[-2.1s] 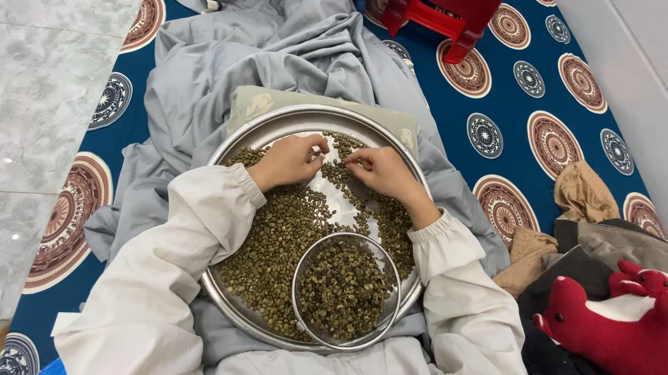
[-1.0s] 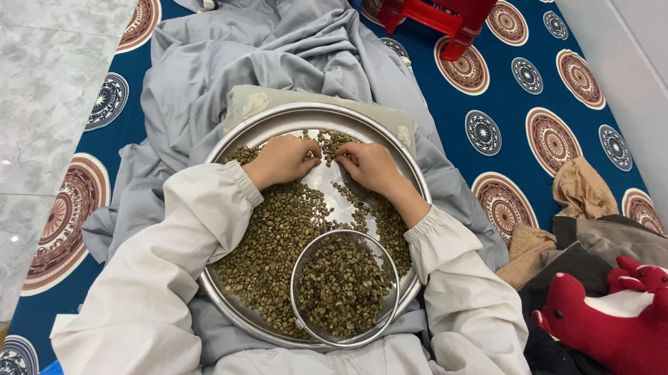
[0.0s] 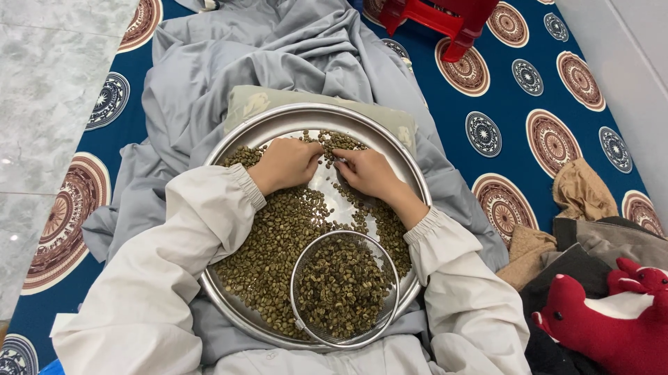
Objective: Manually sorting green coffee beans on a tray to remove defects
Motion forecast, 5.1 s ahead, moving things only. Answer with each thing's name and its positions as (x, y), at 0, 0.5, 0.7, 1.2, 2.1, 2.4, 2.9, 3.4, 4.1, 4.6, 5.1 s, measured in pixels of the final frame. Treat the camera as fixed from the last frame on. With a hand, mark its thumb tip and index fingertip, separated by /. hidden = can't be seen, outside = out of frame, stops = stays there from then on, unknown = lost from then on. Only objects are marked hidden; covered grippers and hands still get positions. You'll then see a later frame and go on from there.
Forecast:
left hand: (314, 159)/(316, 154) (318, 160)/(317, 156) (318, 158)/(315, 152) (312, 140)/(312, 146) (315, 165)/(314, 161) (317, 162)/(317, 161) (318, 164)/(319, 161) (321, 158)/(320, 155) (312, 157)/(314, 156) (310, 157)/(312, 157) (295, 130)/(298, 134)
right hand: (342, 168)/(334, 154) (333, 160)/(331, 154) (328, 156)/(333, 155) (337, 133)/(334, 137) (327, 164)/(327, 160) (329, 164)/(330, 158) (337, 145)/(338, 147) (364, 123)/(363, 125) (340, 147)/(332, 138) (331, 145)/(331, 143) (334, 149)/(328, 143)

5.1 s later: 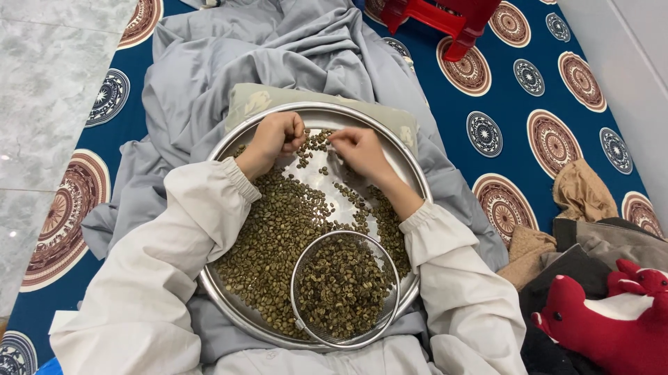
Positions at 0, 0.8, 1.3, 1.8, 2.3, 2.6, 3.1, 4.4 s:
left hand: (295, 128)/(298, 132) (305, 148)/(311, 145) (305, 152)/(306, 150) (306, 154)/(306, 148) (307, 157)/(306, 155) (306, 155)/(304, 151) (282, 131)/(286, 135) (307, 147)/(302, 144)
right hand: (334, 147)/(328, 142) (344, 129)/(338, 132) (328, 153)/(323, 147) (353, 132)/(346, 130) (327, 155)/(321, 150) (328, 151)/(322, 148) (321, 161)/(314, 157) (320, 154)/(320, 150)

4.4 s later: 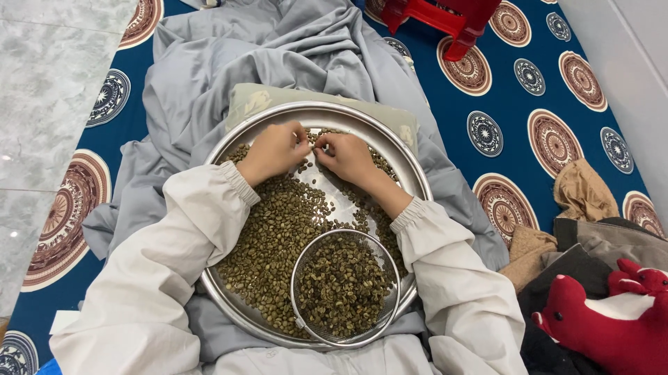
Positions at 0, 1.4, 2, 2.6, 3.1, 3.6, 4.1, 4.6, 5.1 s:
left hand: (307, 147)/(302, 143) (293, 144)/(290, 137) (277, 117)/(276, 123) (303, 120)/(305, 129) (297, 140)/(304, 137) (299, 141)/(303, 140) (301, 146)/(297, 144) (298, 124)/(295, 127) (297, 136)/(298, 142)
right hand: (319, 153)/(320, 149) (310, 168)/(301, 160) (310, 155)/(308, 152) (335, 134)/(325, 125) (330, 144)/(323, 138) (327, 148)/(320, 142) (325, 148)/(324, 142) (353, 134)/(344, 131) (330, 163)/(325, 160)

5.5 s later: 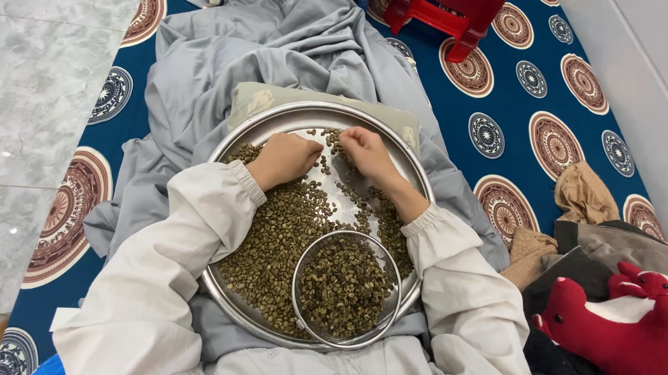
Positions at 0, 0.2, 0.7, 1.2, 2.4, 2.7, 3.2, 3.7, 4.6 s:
left hand: (314, 154)/(315, 151) (311, 154)/(312, 153) (308, 128)/(308, 134) (304, 147)/(315, 145) (307, 148)/(311, 145) (306, 149)/(311, 145) (314, 155)/(327, 147) (314, 161)/(326, 159) (312, 168)/(317, 164)
right hand: (340, 141)/(339, 141) (350, 136)/(347, 135) (356, 137)/(348, 133) (365, 161)/(360, 156) (342, 162)/(334, 154) (341, 156)/(335, 153) (358, 130)/(359, 135) (343, 156)/(337, 150) (367, 137)/(360, 133)

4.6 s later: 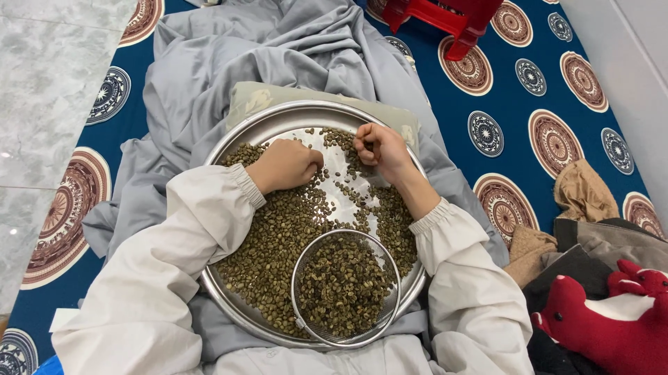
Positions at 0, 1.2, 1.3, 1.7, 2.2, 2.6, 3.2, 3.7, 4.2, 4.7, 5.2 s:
left hand: (311, 167)/(316, 163) (310, 158)/(315, 151) (310, 158)/(313, 151) (309, 157)/(322, 146) (316, 154)/(322, 150) (315, 165)/(320, 163) (314, 164)/(319, 162) (315, 163)/(321, 160) (320, 146)/(332, 136) (313, 148)/(316, 142) (307, 150)/(312, 143)
right hand: (366, 136)/(359, 132) (343, 147)/(335, 153) (338, 154)/(332, 146) (338, 159)/(338, 153) (374, 124)/(366, 123) (346, 143)/(339, 138) (348, 146)/(354, 144) (370, 117)/(360, 116) (340, 139)/(334, 133) (334, 136)/(334, 130) (332, 140)/(325, 134)

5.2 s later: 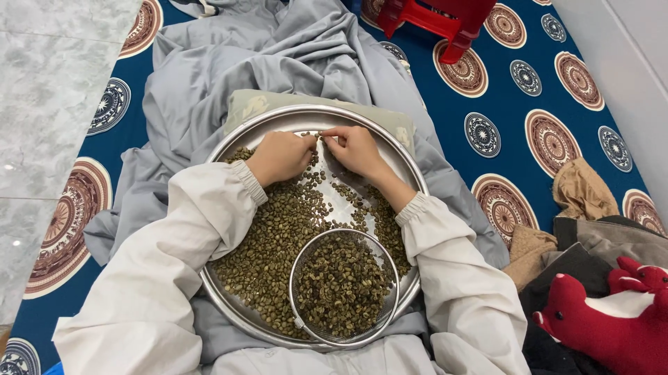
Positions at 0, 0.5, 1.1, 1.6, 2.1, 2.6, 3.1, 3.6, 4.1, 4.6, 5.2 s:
left hand: (304, 153)/(309, 146) (303, 147)/(303, 144) (305, 147)/(308, 144) (321, 189)/(329, 186) (323, 322)/(363, 324) (308, 319)/(348, 305) (303, 316)/(340, 307) (306, 314)/(342, 305) (273, 186)/(288, 177) (278, 118)/(284, 108) (274, 125)/(282, 117)
right hand: (329, 143)/(322, 137) (325, 142)/(326, 142) (346, 144)/(338, 155) (350, 316)/(323, 297) (379, 213)/(355, 204) (292, 167)/(316, 133) (274, 177)/(268, 140) (266, 211)/(254, 170) (335, 173)/(349, 133) (330, 177)/(344, 144) (313, 178)/(312, 142)

